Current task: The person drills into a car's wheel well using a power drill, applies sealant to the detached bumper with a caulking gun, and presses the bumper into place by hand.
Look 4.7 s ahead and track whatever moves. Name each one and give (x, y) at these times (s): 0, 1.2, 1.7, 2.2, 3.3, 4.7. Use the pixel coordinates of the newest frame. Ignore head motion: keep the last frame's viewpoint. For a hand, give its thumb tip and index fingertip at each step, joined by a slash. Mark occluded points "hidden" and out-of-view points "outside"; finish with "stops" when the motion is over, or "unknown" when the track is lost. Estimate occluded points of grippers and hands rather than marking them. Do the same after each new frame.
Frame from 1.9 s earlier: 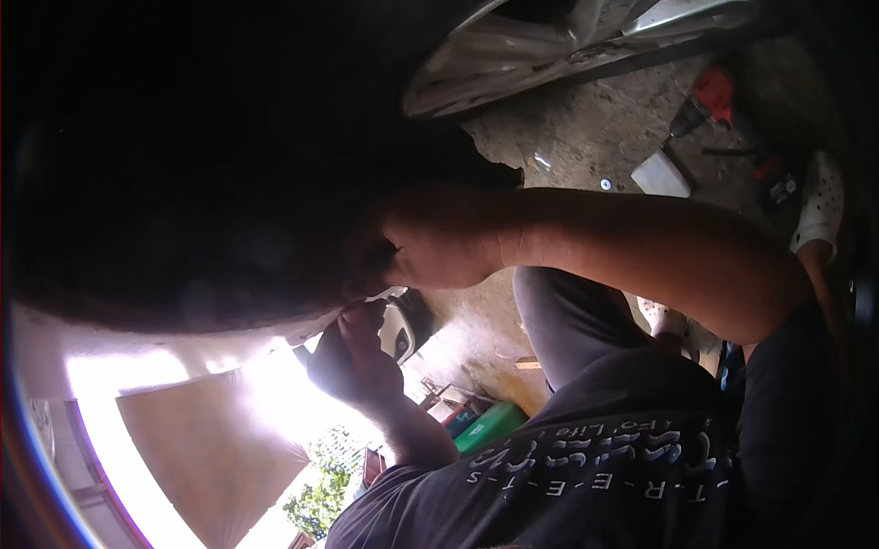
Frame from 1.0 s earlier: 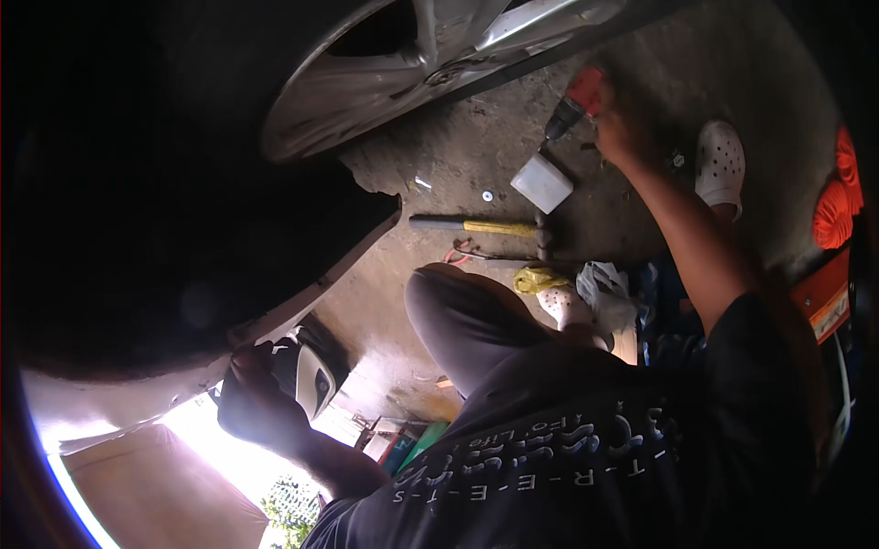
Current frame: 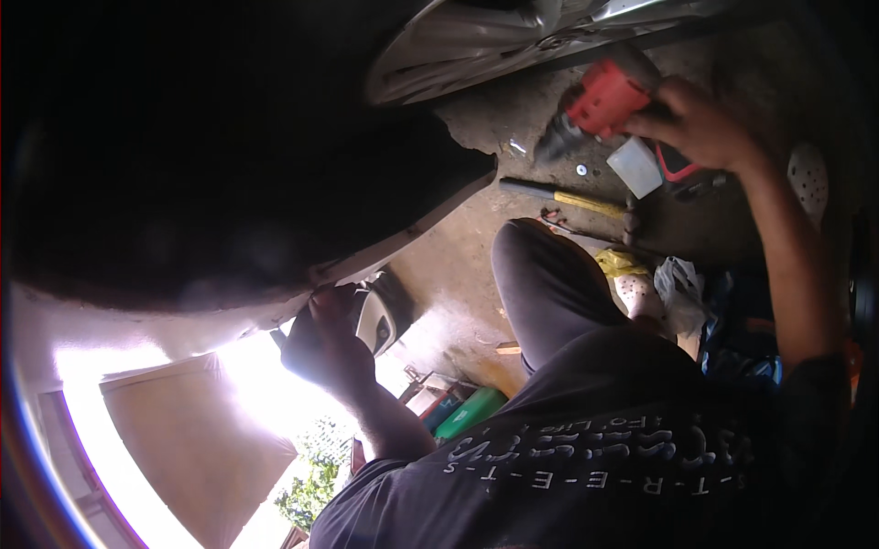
red cordless drill: (611, 99) (490, 163) (484, 171) (480, 174) (494, 161) (470, 165)
right hand: (634, 127)/(629, 95) (488, 223)/(491, 203) (476, 235)/(479, 208) (474, 238)/(474, 212) (489, 224)/(518, 187) (490, 230)/(513, 198)

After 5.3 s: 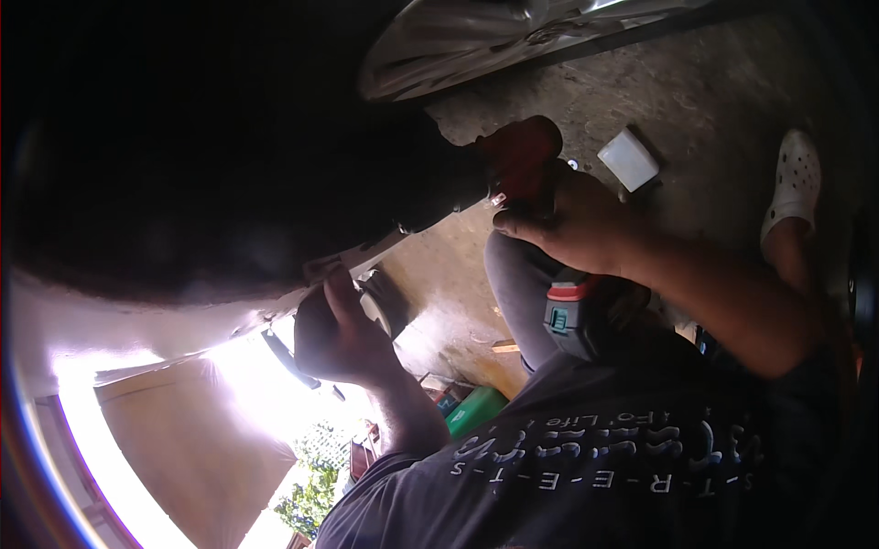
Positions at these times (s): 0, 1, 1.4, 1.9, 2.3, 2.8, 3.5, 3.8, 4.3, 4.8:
red cordless drill: (522, 156) (509, 179) (510, 182) (509, 180) (508, 179) (504, 194) (500, 195) (499, 193) (490, 187) (488, 186)
left hand: (320, 263)/(340, 273) (316, 257)/(320, 258) (319, 265)/(322, 267) (324, 266)/(331, 270) (325, 265)/(336, 276) (327, 265)/(331, 271) (324, 266)/(324, 269) (322, 263)/(328, 270) (326, 262)/(334, 269) (341, 253)/(348, 261)
right hand: (504, 221)/(511, 186) (488, 243)/(506, 209) (489, 248)/(507, 210) (492, 242)/(511, 208) (493, 240)/(516, 211) (487, 250)/(502, 220) (482, 254)/(496, 221) (482, 251)/(501, 220) (474, 249)/(493, 218) (473, 248)/(494, 219)

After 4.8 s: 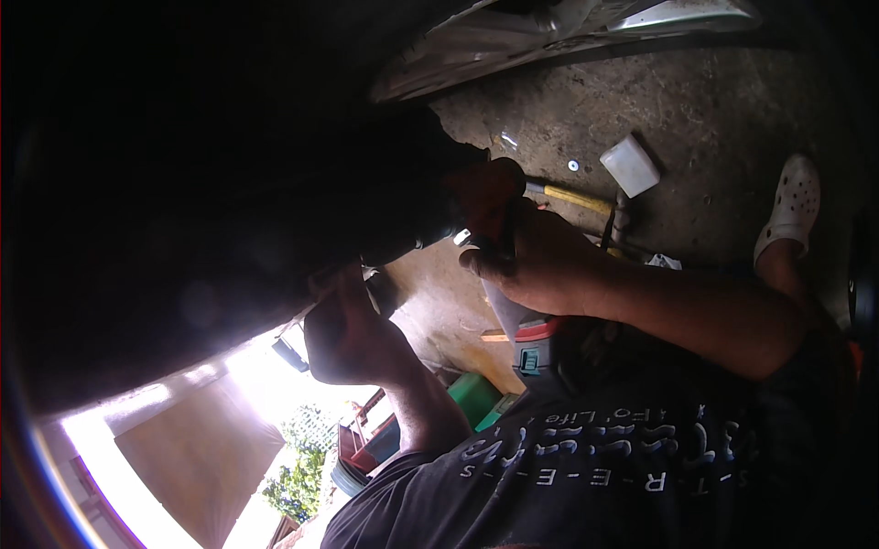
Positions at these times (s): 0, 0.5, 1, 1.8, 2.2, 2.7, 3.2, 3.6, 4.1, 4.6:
red cordless drill: (489, 194) (499, 173) (570, 134) (590, 116) (589, 115) (580, 114) (598, 101) stops
left hand: (338, 260)/(344, 268) (349, 263)/(359, 279) (401, 289)/(401, 289) (345, 299)/(346, 322) (358, 297)/(348, 316) (317, 357)/(261, 336) (315, 353)/(255, 356) (333, 301)/(249, 316) (289, 318)/(229, 329) (278, 328)/(242, 334)
right hand: (471, 258)/(493, 226) (478, 243)/(492, 208) (564, 175)/(579, 147) (616, 143)/(606, 118) (619, 134)/(611, 111) (621, 135)/(610, 111) (626, 124)/(616, 95) stops

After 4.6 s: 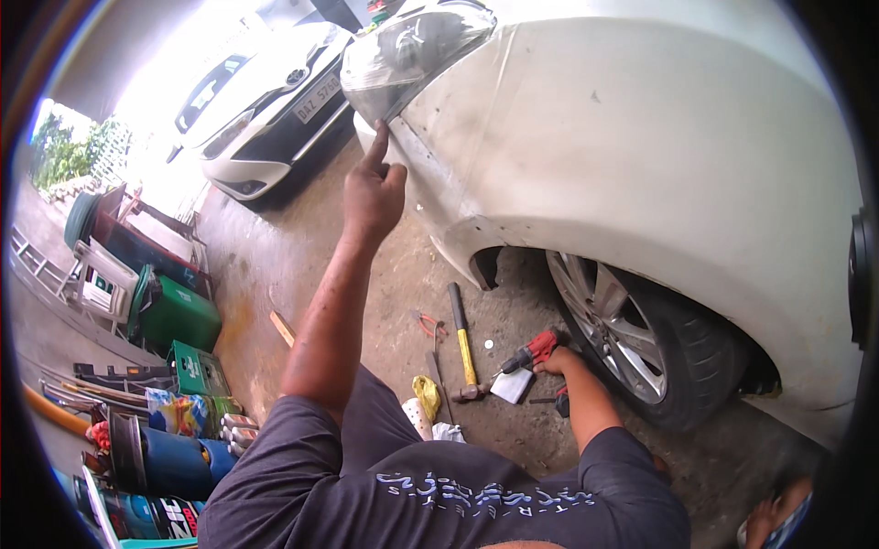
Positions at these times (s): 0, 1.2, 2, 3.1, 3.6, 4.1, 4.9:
red cordless drill: (543, 347) (545, 345) (545, 345) (551, 352) (509, 430) (168, 321) (174, 238)
left hand: (382, 158)/(365, 114) (436, 252)/(419, 193) (476, 275)/(429, 219) (434, 312)/(435, 299) (412, 398)/(422, 395) (129, 345)/(175, 342) (164, 248)/(162, 250)
right hand: (533, 367)/(544, 354) (536, 366)/(546, 356) (535, 365)/(556, 347) (541, 370)/(558, 362) (495, 449)/(515, 447) (135, 343)/(192, 334) (199, 13)/(213, 25)

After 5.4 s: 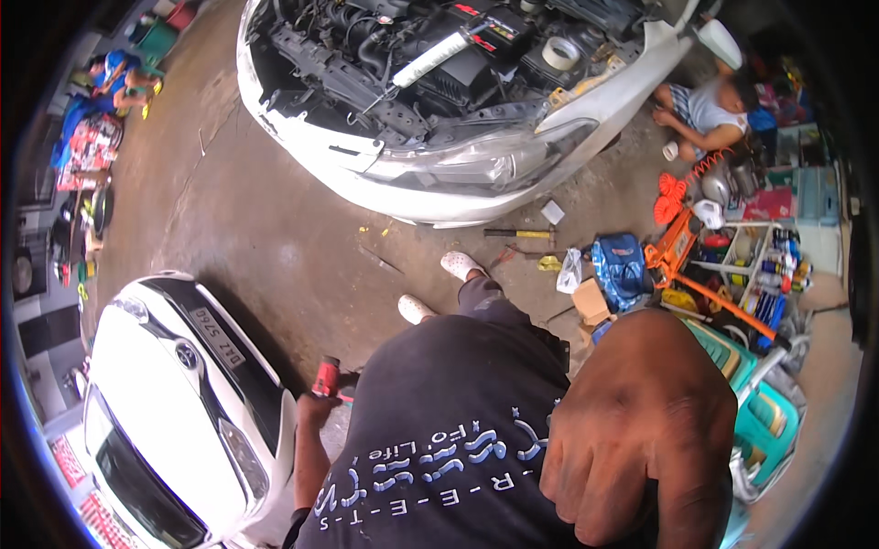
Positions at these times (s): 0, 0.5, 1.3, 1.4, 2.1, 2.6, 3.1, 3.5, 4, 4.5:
red cordless drill: (327, 380) (275, 340) (293, 365) (293, 359) (300, 308) (304, 265) (270, 321) (302, 353) (282, 362) (228, 318)
roll of masking tape: (560, 54) (560, 54) (560, 54) (560, 54) (570, 54) (408, 177) (278, 299) (288, 327) (265, 345) (210, 306)
left hand: (338, 396)/(324, 396) (288, 362)/(276, 358) (339, 369)/(326, 374) (336, 366)/(324, 373) (310, 320)/(296, 330) (295, 279)/(278, 230) (279, 326)/(265, 265) (292, 362)/(276, 324) (265, 365)/(247, 336) (223, 333)/(206, 305)
right hand: (721, 535)/outside outside outside (309, 434)/(222, 421) (563, 63)/(571, 63) (418, 200)/(421, 184) (288, 322)/(294, 294) (357, 365)/(373, 331) (478, 450)/(489, 445) (358, 350)/(377, 337)

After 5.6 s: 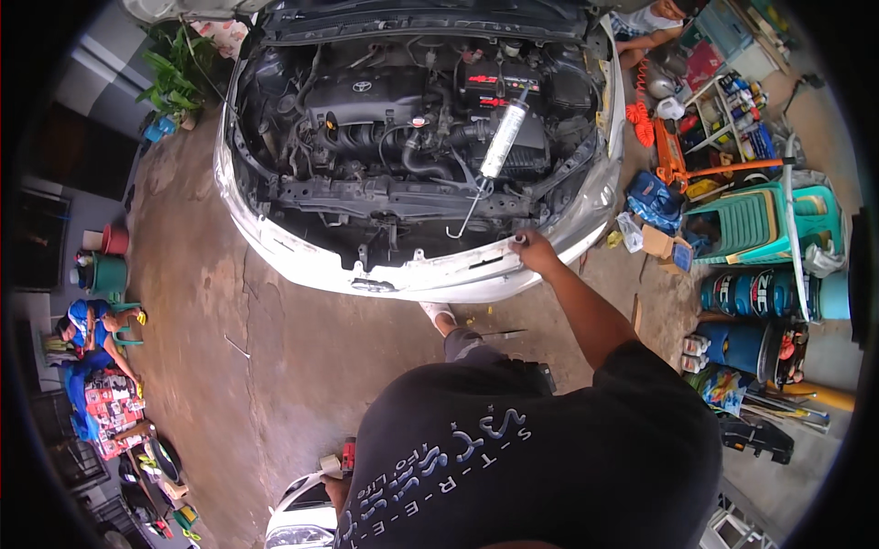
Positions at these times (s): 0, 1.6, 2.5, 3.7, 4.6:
red cordless drill: (349, 454) (228, 424) hidden (200, 101) (194, 105)
roll of masking tape: (331, 465) (217, 435) (137, 281) (205, 88) (197, 93)
caulking gun with white sealant tube: (503, 140) (200, 191) (173, 178) (148, 188) (149, 197)
left hand: (350, 464)/(328, 469) (229, 428)/(219, 436) (144, 289)/(137, 284) (192, 102)/(208, 84) (192, 104)/(202, 96)
right hand: (510, 241)/(520, 233) (220, 210)/(231, 181) (182, 201)/(195, 183) (149, 197)/(149, 208) (149, 197)/(155, 215)

